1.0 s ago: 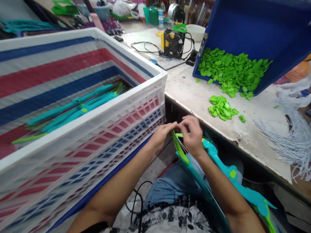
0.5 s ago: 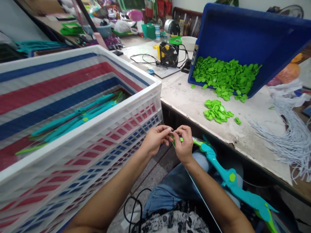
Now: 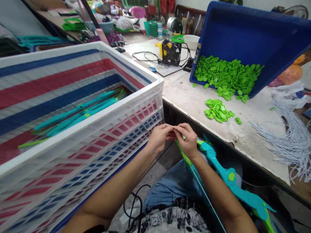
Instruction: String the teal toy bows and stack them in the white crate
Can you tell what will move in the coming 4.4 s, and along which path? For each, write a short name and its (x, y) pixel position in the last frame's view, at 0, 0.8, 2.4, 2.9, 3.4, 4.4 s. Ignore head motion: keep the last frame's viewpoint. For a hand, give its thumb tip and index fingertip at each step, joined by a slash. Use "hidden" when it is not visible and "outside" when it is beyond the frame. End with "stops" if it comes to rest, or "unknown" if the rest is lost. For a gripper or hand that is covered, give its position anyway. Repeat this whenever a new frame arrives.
teal toy bow with green tips: (204, 191) (206, 198) (214, 193) (127, 157) outside (86, 130)
teal toy bow with green tips: (231, 177) (231, 177) (231, 177) (141, 144) outside (87, 124)
left hand: (176, 128)/(173, 130) (178, 135)/(179, 136) (205, 187)/(216, 177) unknown
right hand: (177, 130)/(172, 127) (181, 133)/(180, 137) (232, 162)/(231, 163) unknown

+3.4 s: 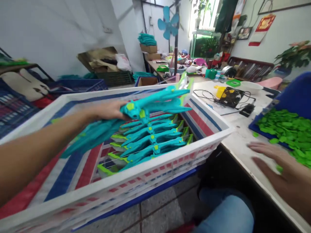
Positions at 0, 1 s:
teal toy bow with green tips: (130, 109) (150, 143)
teal toy bow with green tips: (142, 114) (157, 138)
left hand: (135, 119)/(137, 110) (148, 148)/(151, 145)

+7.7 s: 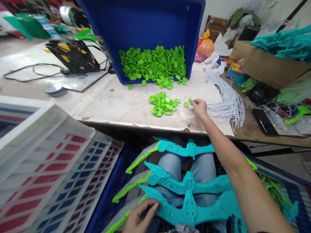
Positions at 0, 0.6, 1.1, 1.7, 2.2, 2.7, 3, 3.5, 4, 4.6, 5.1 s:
teal toy bow with green tips: (191, 149) (191, 149) (191, 150) (191, 150) (192, 150) (191, 152) (192, 153) (193, 154) (193, 153) (193, 154) (185, 149)
small green plastic cap: (190, 101) (197, 123) (193, 149) (192, 150) (191, 146) hidden hidden hidden hidden hidden hidden
small green plastic cap: hidden hidden hidden hidden hidden (183, 115) (188, 119) (195, 156) (194, 158) (188, 152) (184, 147)
left hand: (159, 205)/(161, 210) (189, 148)/(187, 144) (193, 148)/(193, 146) (194, 146)/(195, 143) (192, 159)/(193, 147) (191, 156)/(189, 150) (194, 154)/(190, 151) (194, 153)/(191, 153) (196, 157)/(190, 152) (190, 157)/(192, 150) (177, 152)/(188, 148)
right hand: (191, 103)/(189, 105) (195, 124)/(197, 121) (194, 154)/(192, 150) (190, 153)/(192, 141) (188, 125)/(184, 124) (183, 116)/(180, 111) (189, 121)/(187, 119) (195, 158)/(193, 154) (193, 161)/(193, 157) (202, 153)/(201, 147) (240, 133)/(236, 132)

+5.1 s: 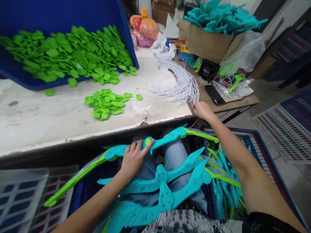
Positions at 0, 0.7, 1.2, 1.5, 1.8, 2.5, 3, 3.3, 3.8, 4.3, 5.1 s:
teal toy bow with green tips: (149, 144) (149, 145) (149, 145) (149, 145) (149, 143) (151, 145) (156, 145) (157, 145) (159, 146) (140, 158) (68, 186)
white elastic string: (191, 100) (209, 119) (207, 119) (207, 118) (206, 122) (156, 164) (139, 170) (131, 166) (134, 160) (125, 162) (57, 164)
left hand: (141, 150)/(152, 141) (202, 145)/(204, 145) (206, 146)/(210, 149) (214, 147)/(213, 150) (204, 143)/(201, 148) (104, 165)/(105, 157) (88, 178)/(101, 176) (48, 174)/(62, 173) (48, 150)/(62, 151) (54, 145)/(56, 146) (12, 170)/(55, 157)
right hand: (197, 110)/(194, 110) (218, 145)/(217, 147) (216, 146)/(214, 147) (213, 146)/(210, 146) (212, 147)/(213, 140) (192, 140)/(190, 135) (145, 151)/(135, 146) (147, 150)/(141, 144) (148, 150)/(142, 144) (139, 150)/(137, 143) (64, 159)/(74, 150)

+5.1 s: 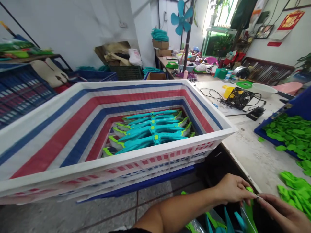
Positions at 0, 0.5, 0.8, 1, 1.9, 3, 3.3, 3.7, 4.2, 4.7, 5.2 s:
teal toy bow with green tips: (250, 223) (246, 212) (249, 220) (251, 226) outside outside outside outside outside outside outside
white elastic string: (254, 198) (254, 193) (279, 191) (262, 192) outside hidden hidden hidden outside outside outside
left hand: (267, 196)/(256, 193) (257, 199)/(250, 190) (259, 201)/(270, 206) (264, 185)/(262, 185) (267, 188)/(266, 191) (282, 204)/(276, 201) (282, 201)/(273, 197) (277, 200)/(272, 197) unknown

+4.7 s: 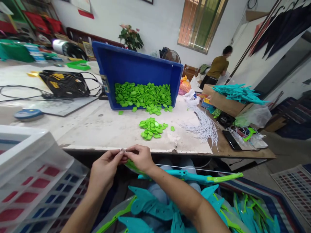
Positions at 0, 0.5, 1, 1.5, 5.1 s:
right hand: (124, 153)/(122, 153) (135, 145)/(134, 147) (125, 158)/(126, 161) (128, 148)/(126, 150) unknown

